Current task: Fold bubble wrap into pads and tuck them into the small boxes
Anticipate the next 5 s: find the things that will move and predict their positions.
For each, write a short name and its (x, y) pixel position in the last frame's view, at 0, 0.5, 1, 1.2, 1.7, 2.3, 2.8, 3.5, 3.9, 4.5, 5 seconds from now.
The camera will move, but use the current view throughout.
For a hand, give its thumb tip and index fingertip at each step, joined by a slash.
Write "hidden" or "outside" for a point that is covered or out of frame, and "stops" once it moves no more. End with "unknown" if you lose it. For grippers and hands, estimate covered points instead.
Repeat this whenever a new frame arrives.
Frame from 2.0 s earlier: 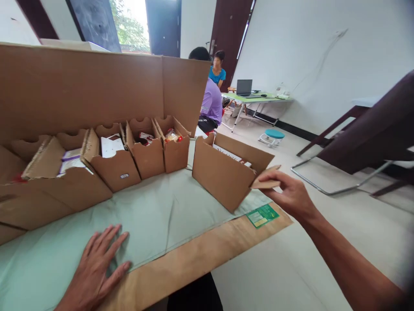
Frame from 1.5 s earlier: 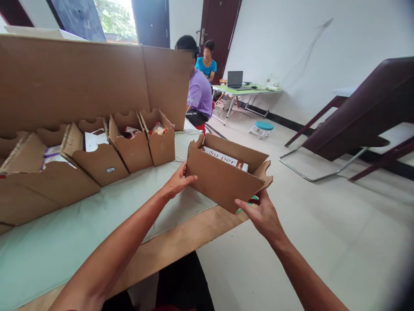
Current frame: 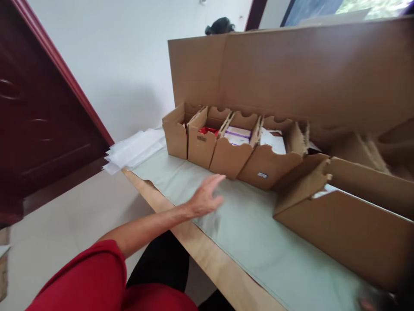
long bubble wrap sheet: (135, 149) (135, 145) (174, 179) (222, 220) (276, 259) (275, 255) (275, 271) (272, 270) (268, 266) (267, 270) (303, 293)
left hand: (220, 197)/(226, 177) (138, 150)/(137, 149) unknown

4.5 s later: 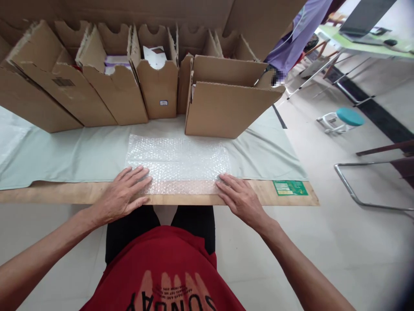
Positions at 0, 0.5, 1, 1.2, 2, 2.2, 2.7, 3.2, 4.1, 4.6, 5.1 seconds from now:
long bubble wrap sheet: (179, 165) (184, 161) (183, 157) (182, 156) (182, 181) (177, 180) (172, 158) (172, 152) (175, 154) (171, 152) (169, 160)
left hand: (147, 195)/(154, 179) (137, 169)/(137, 168) (142, 159)/(138, 161) (141, 157)/(135, 151) (161, 130)/(166, 127) (163, 140)/(171, 132) (164, 185)/(169, 168) (159, 171)/(161, 157) (160, 158)/(156, 147) (156, 162)/(154, 148) (158, 172)/(160, 167)
right hand: (221, 191)/(213, 184) (235, 167)/(236, 164) (229, 160)/(236, 145) (228, 161)/(236, 147) (191, 222)/(196, 197) (179, 223)/(177, 203) (189, 192)/(181, 173) (180, 178)/(174, 165) (183, 153)/(185, 137) (180, 178)/(175, 169) (175, 168)/(173, 163)

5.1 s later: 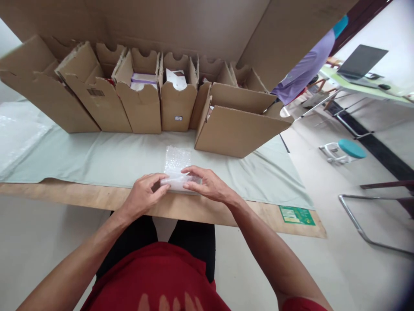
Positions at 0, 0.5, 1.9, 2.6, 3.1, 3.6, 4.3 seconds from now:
cardboard box with white Super Meal carton: (238, 121) (238, 121) (238, 121) (241, 124) (243, 123) (243, 125) (185, 121)
long bubble wrap sheet: (179, 173) (177, 165) (286, 103) (272, 116) hidden hidden (230, 117)
left hand: (167, 183)/(169, 179) (167, 168)/(161, 161) (207, 146)/(220, 123) (217, 124)/(233, 117) (218, 120)/(231, 109) (221, 126)/(213, 108) (148, 140)/(140, 121)
right hand: (184, 182)/(182, 176) (183, 181)/(177, 171) (299, 99)/(305, 92) (278, 117)/(274, 112) (271, 117)/(276, 116) (264, 133)/(266, 121) (218, 147)/(221, 140)

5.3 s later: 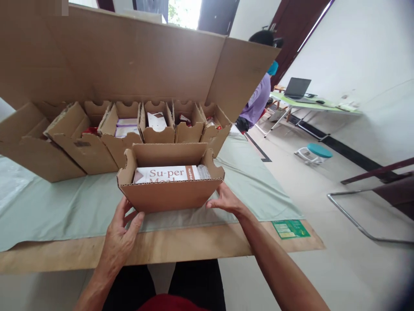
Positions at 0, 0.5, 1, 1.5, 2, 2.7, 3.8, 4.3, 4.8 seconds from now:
cardboard box with white Super Meal carton: (171, 180) (195, 189) (226, 156) (245, 136) (242, 128) stops
long bubble wrap sheet: (204, 173) (229, 191) hidden hidden hidden hidden hidden hidden hidden
cardboard box with red snack packet: (215, 126) (215, 126) (215, 126) (215, 126) (215, 126) (268, 199) (209, 159) stops
left hand: (140, 209)/(131, 192) (163, 202)/(161, 192) (197, 204)/(198, 186) (195, 207)/(201, 199) (195, 207)/(201, 204) (196, 197)/(190, 175) (136, 195)/(136, 177) outside outside/(15, 205)

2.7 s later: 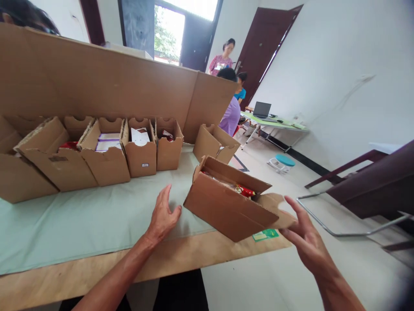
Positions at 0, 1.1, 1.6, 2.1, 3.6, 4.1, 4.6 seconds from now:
cardboard box with red snack packet: (233, 200) (187, 168) stops
square bubble wrap sheet: hidden outside outside outside (128, 248) (134, 243) (74, 227)
small bubble wrap sheet: hidden hidden hidden hidden (163, 207) (207, 216) (216, 230)
left hand: (177, 205)/(171, 184) (114, 208)/(115, 189) outside outside (107, 239)/(105, 228) (101, 234)/(98, 225) (51, 201)/(55, 200)

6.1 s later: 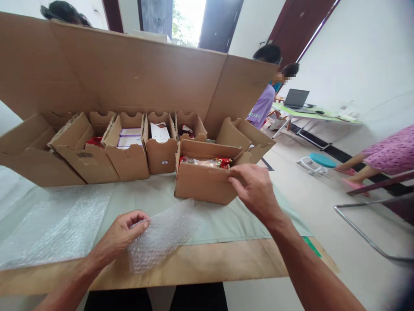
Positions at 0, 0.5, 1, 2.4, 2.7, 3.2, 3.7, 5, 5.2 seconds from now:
small bubble wrap sheet: (162, 235) (162, 224) (156, 226) (175, 248) (175, 252) (153, 257) (167, 239) (166, 243) (169, 246)
left hand: (152, 219)/(148, 225) (149, 216)/(145, 220) (137, 213)/(140, 199) (144, 238)/(146, 239) (147, 238)/(145, 248) (149, 201)/(152, 202) (164, 248)/(164, 222) (135, 280)/(149, 252) (132, 269)/(141, 262)
right hand: (234, 175)/(229, 171) (230, 197)/(224, 193) (177, 228)/(175, 225) (205, 237)/(201, 238) (205, 246)/(199, 231) (180, 274)/(176, 270) (171, 239)/(167, 220) (203, 277)/(194, 278) (210, 266)/(205, 271)

